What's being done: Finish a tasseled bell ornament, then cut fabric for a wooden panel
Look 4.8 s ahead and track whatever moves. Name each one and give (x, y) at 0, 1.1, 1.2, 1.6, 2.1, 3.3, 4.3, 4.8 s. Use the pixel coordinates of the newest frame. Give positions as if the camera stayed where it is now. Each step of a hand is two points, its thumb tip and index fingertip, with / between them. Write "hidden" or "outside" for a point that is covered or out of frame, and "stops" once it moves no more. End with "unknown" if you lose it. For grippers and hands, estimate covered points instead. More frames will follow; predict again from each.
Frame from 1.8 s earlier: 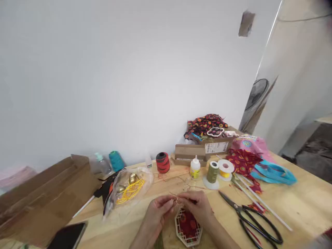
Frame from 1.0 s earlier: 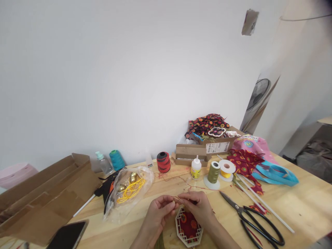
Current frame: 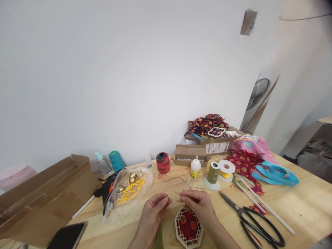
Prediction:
left hand: (169, 199)/(165, 195) (170, 199)/(168, 198) (169, 199)/(168, 198) (169, 198)/(169, 197) (169, 199)/(169, 199) (165, 200)/(165, 198) (178, 205)/(175, 203) (168, 200)/(167, 198)
right hand: (181, 196)/(178, 196) (179, 200)/(176, 202) (179, 200)/(176, 203) (179, 200)/(176, 202) (179, 201)/(176, 204) (180, 197)/(178, 198) (176, 204)/(173, 200) (179, 199)/(177, 206)

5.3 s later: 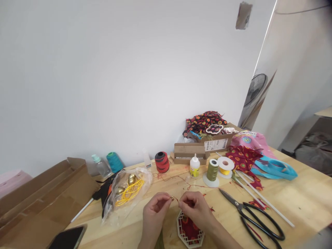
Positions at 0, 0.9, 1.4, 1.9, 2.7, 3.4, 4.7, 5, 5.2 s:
gold bell: hidden (185, 215) (186, 214) (187, 217) (188, 218) (186, 217) (195, 222) (195, 219) (194, 216)
left hand: (172, 201)/(170, 200) (172, 204)/(174, 206) (173, 206)/(176, 207) (175, 208)/(179, 208) (175, 209)/(180, 209) (172, 208)/(176, 208) (194, 213)/(199, 211) (198, 223)/(204, 227) (190, 210)/(196, 215)
right hand: (179, 203)/(180, 211) (177, 202)/(177, 210) (176, 201)/(173, 203) (177, 202)/(174, 205) (177, 203)/(173, 206) (176, 197)/(175, 205) (187, 205)/(186, 211) (187, 207)/(185, 213) (189, 201)/(187, 206)

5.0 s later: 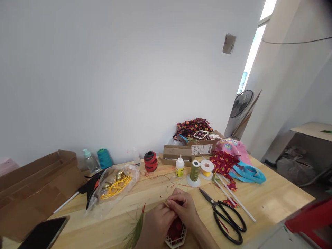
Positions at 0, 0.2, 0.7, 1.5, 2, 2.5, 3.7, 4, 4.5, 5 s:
gold bell: (173, 211) (173, 209) (169, 209) (166, 204) (166, 202) (168, 202) (164, 194) (164, 197) (165, 198) (165, 199)
left hand: (175, 215)/(180, 220) (170, 204)/(175, 209) (169, 199)/(173, 206) (171, 197)/(173, 203) (169, 195)/(171, 202) (167, 199)/(170, 201) (159, 191)/(164, 189) (161, 191)/(163, 191) (162, 192)/(164, 193) (162, 193)/(166, 194)
right hand: (167, 200)/(165, 205) (169, 195)/(167, 200) (165, 197)/(162, 198) (157, 185)/(156, 189) (168, 196)/(167, 198) (168, 188)/(162, 188) (163, 202)/(160, 188) (163, 192)/(160, 192) (168, 192)/(165, 194) (170, 191)/(167, 193)

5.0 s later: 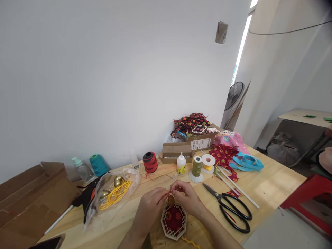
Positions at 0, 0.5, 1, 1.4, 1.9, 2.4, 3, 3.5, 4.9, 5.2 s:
gold bell: (171, 201) (171, 201) (170, 205) (170, 207) (166, 205) (166, 207) (164, 210) (163, 207) (163, 205) (165, 207)
left hand: (167, 195)/(170, 195) (166, 198)/(170, 201) (156, 206)/(159, 211) (164, 215)/(163, 195) (163, 202)/(166, 197) (161, 203)/(168, 202) (160, 209)/(163, 204) (163, 206)/(167, 218) (164, 207)/(165, 219) (161, 207)/(162, 220)
right hand: (174, 192)/(172, 194) (180, 193)/(176, 194) (180, 196)/(177, 197) (177, 196)/(174, 199) (179, 196)/(176, 199) (179, 200)/(175, 202) (181, 207)/(177, 208) (181, 208)/(177, 210) (182, 209)/(177, 211) (183, 202)/(179, 205)

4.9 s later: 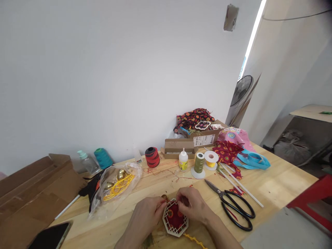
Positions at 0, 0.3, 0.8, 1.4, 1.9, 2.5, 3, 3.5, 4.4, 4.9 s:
gold bell: (164, 199) (166, 201) (168, 201) (169, 202) (172, 206) (170, 202) (170, 202) (169, 201) (167, 206) (168, 203)
green tassel: (148, 239) (148, 239) (148, 239) (145, 234) (145, 236) (146, 232) (148, 232) (149, 236) (144, 240) (140, 237)
left hand: (165, 201)/(165, 212) (162, 201)/(163, 213) (161, 202)/(158, 218) (159, 201)/(160, 211) (164, 206)/(168, 214) (158, 208)/(158, 217) (158, 208)/(158, 218) (162, 198)/(169, 202) (170, 202)/(172, 207) (169, 202)/(169, 203)
right hand: (182, 204)/(178, 205) (184, 197)/(180, 199) (184, 195)/(182, 198) (184, 195)/(182, 198) (185, 194)/(183, 197) (185, 195)/(183, 197) (184, 194)/(181, 196) (184, 193)/(181, 196) (170, 193)/(167, 197) (169, 195)/(166, 197)

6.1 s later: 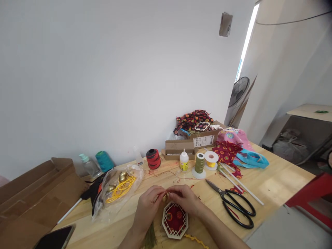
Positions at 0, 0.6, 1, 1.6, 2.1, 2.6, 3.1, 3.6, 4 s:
gold bell: (165, 197) (167, 199) (168, 197) (177, 198) (177, 198) (178, 197) (175, 197) (171, 200) (167, 200)
left hand: (164, 193)/(167, 193) (166, 195)/(168, 197) (163, 198)/(167, 200) (174, 199)/(178, 203) (173, 193)/(175, 200) (174, 195)/(179, 197) (171, 191)/(172, 197) (165, 213)/(166, 212) (171, 202)/(173, 194)
right hand: (169, 194)/(163, 196) (173, 193)/(168, 189) (178, 187)/(176, 193) (189, 193)/(188, 198) (191, 197)/(190, 203) (189, 205)/(188, 215) (186, 203)/(183, 193) (173, 204)/(171, 198) (175, 201)/(166, 197)

